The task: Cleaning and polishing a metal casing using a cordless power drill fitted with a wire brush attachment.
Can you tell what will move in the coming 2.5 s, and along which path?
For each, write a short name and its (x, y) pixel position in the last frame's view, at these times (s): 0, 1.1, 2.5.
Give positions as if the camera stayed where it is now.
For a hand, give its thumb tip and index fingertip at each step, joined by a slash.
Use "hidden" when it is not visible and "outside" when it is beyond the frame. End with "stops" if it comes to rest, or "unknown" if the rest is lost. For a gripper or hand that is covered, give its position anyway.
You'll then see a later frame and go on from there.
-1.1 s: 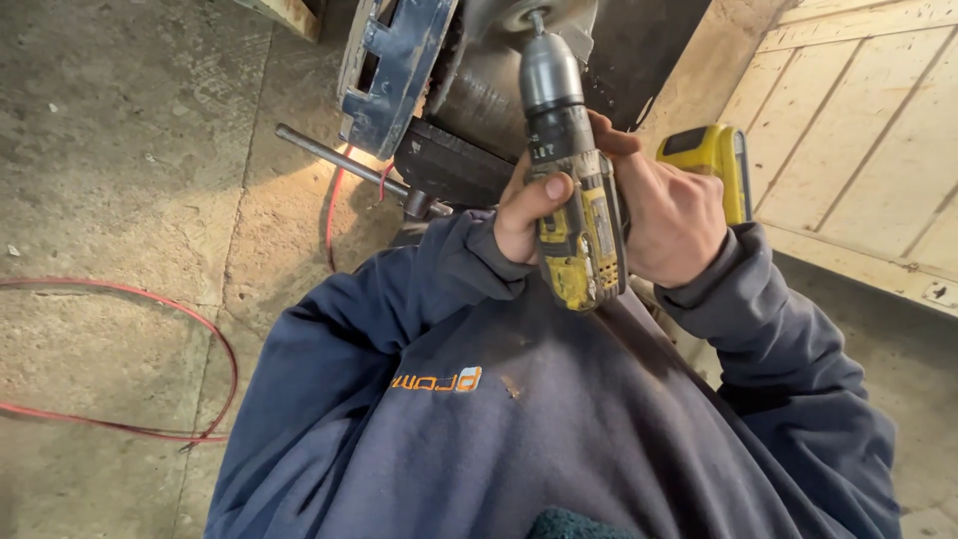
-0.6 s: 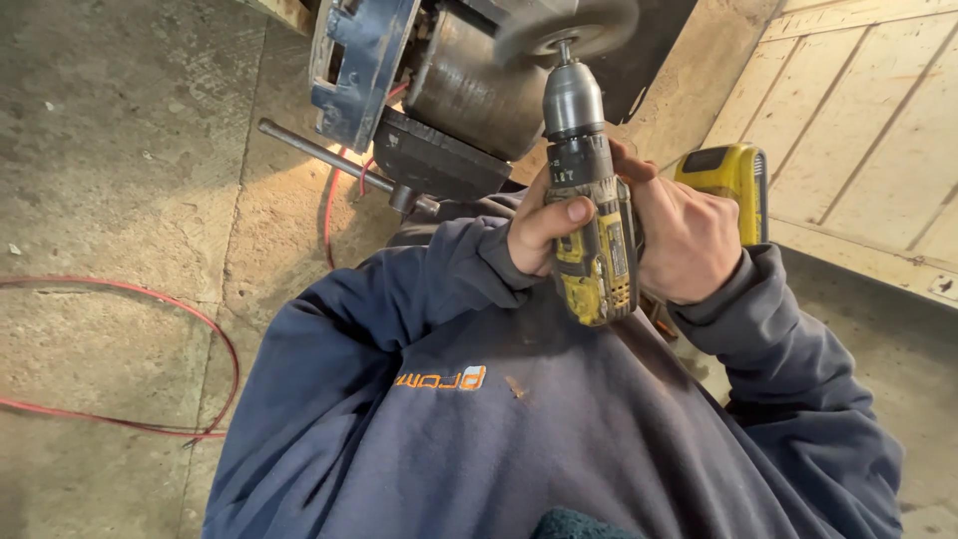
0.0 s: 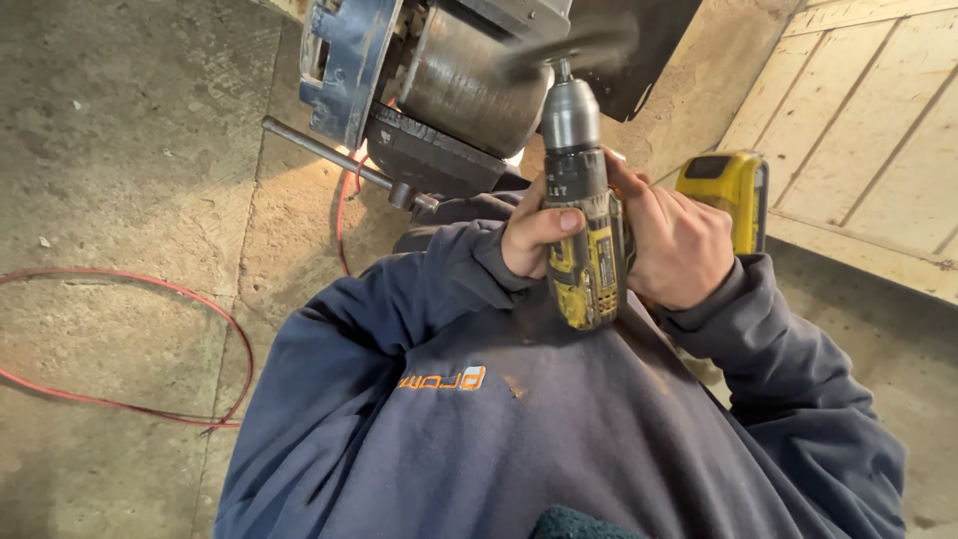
yellow cordless drill with wire brush: (581, 213) (553, 250) (584, 230)
left hand: (570, 213)/(617, 162) (538, 247)/(575, 201) (585, 216)/(608, 170)
right hand: (600, 221)/(610, 150) (609, 237)/(599, 210) (627, 222)/(629, 182)

